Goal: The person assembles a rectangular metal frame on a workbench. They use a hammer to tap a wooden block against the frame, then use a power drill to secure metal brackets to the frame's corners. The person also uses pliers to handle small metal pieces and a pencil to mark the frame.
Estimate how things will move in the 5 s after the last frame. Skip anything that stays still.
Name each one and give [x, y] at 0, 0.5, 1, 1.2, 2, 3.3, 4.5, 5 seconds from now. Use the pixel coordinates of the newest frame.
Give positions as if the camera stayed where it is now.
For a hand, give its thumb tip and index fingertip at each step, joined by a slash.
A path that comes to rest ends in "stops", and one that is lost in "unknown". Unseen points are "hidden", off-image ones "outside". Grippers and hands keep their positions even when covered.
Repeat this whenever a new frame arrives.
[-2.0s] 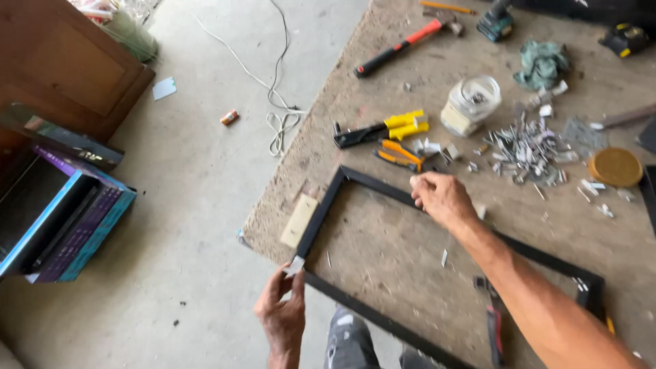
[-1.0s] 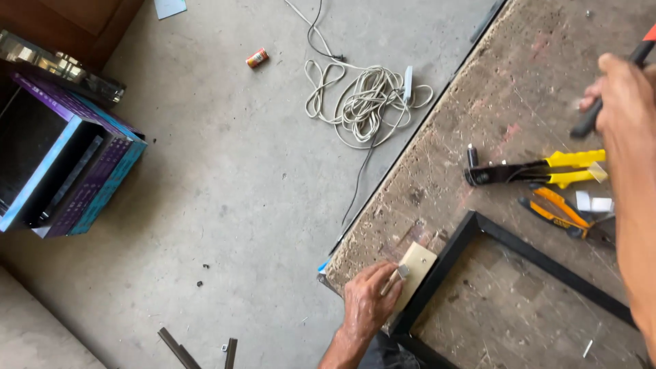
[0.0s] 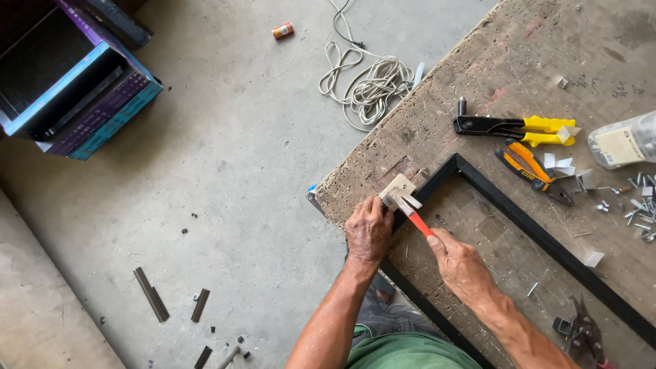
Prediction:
claw hammer with red and black handle: [425, 231] [442, 231] [433, 230] [432, 230] [524, 104] [443, 236] [499, 63] [499, 63]
small silver angle bracket: [386, 201] [388, 200] [386, 197] [387, 201] [406, 171] [394, 200] [387, 194] outside
left hand: [388, 206]/[381, 207] [390, 210]/[382, 210] [390, 210]/[382, 210] [389, 210]/[382, 207] [416, 178]/[409, 166] [395, 207]/[390, 203] [391, 199]/[387, 189] outside
right hand: [431, 242]/[425, 238] [446, 242]/[440, 235] [437, 235]/[430, 234] [432, 231]/[426, 232] [514, 112]/[517, 109] [449, 237]/[436, 245] [519, 120]/[538, 109] outside

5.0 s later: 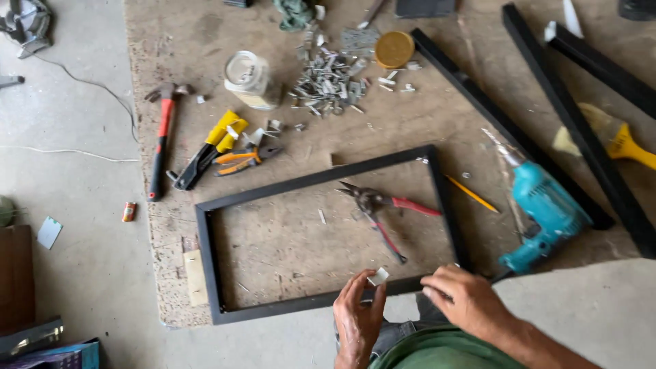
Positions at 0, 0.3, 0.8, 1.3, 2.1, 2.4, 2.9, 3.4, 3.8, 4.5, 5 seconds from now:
small silver angle bracket: [378, 277] [423, 280] [442, 242] [472, 183] [455, 164] [447, 156] [435, 142] [440, 149] [463, 185] [467, 225] [469, 237]
left hand: [379, 285]/[374, 274] [425, 288]/[422, 277] [446, 251]/[440, 237] [465, 191]/[469, 178] [458, 170]/[448, 163] [443, 160]/[439, 152] [431, 146]/[427, 139] [434, 147]/[421, 139] [465, 192]/[457, 182] [489, 232]/[467, 218] [485, 245]/[463, 236]
right hand: [423, 291]/[419, 283] [467, 274]/[460, 262] [473, 239]/[465, 227] [477, 189]/[469, 183] [462, 165]/[458, 151] [454, 158]/[445, 145] [438, 149]/[436, 133] [448, 157]/[446, 142] [469, 198]/[470, 185] [493, 246]/[491, 218] [548, 240]/[557, 241]

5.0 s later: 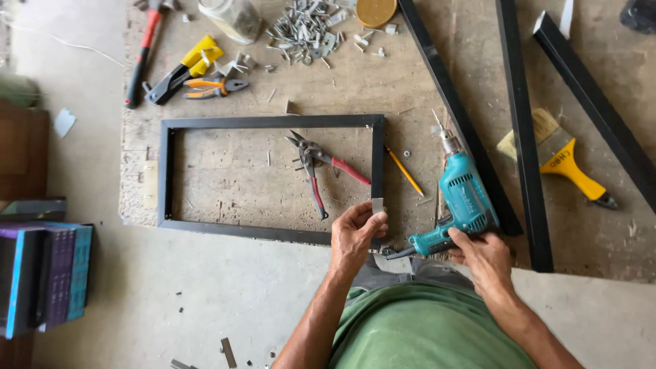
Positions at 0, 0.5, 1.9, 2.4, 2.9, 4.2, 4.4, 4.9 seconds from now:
small silver angle bracket: [377, 206] [399, 231] [390, 226] [407, 240] [376, 175] [430, 212] [428, 213] [423, 222]
orange-handled pliers: [214, 87] [214, 87] [214, 87] [215, 85] [179, 83] [431, 259] [428, 257] [424, 263]
red-handled tin snips: [318, 161] [318, 161] [236, 160] stops
left hand: [384, 215]/[375, 205] [397, 243]/[399, 230] [240, 171]/[236, 181] [221, 98]/[216, 90] [173, 98]/[191, 95] [449, 270]/[435, 283] [448, 270]/[432, 277] [447, 271]/[407, 260]
right hand: [450, 228]/[466, 233] [402, 234]/[397, 218] [392, 222]/[391, 222] [408, 236]/[408, 230] [381, 173]/[380, 178] [430, 211]/[435, 217] [431, 213]/[437, 220] [422, 217]/[432, 225]

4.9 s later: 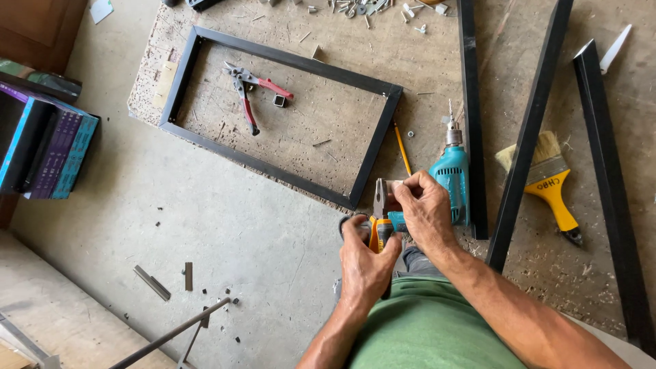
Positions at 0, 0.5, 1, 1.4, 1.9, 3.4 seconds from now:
small silver angle bracket: [394, 188] [385, 201] [366, 206] [354, 209] [326, 201] [107, 163]
orange-handled pliers: [380, 222] [383, 245] [373, 245] [360, 250] [327, 245] [118, 190]
teal corded power drill: [451, 182] [451, 182] [451, 182] [449, 188] [454, 185] [276, 115]
left hand: [397, 235]/[368, 219] [412, 254]/[400, 248] [395, 243]/[387, 247] [381, 249]/[369, 250] [350, 245]/[345, 254] [136, 183]/[134, 189]
right hand: [395, 183]/[401, 193] [383, 193]/[387, 203] [431, 226]/[438, 235] [436, 215]/[441, 217] [439, 206]/[437, 193] [268, 173]/[271, 159]

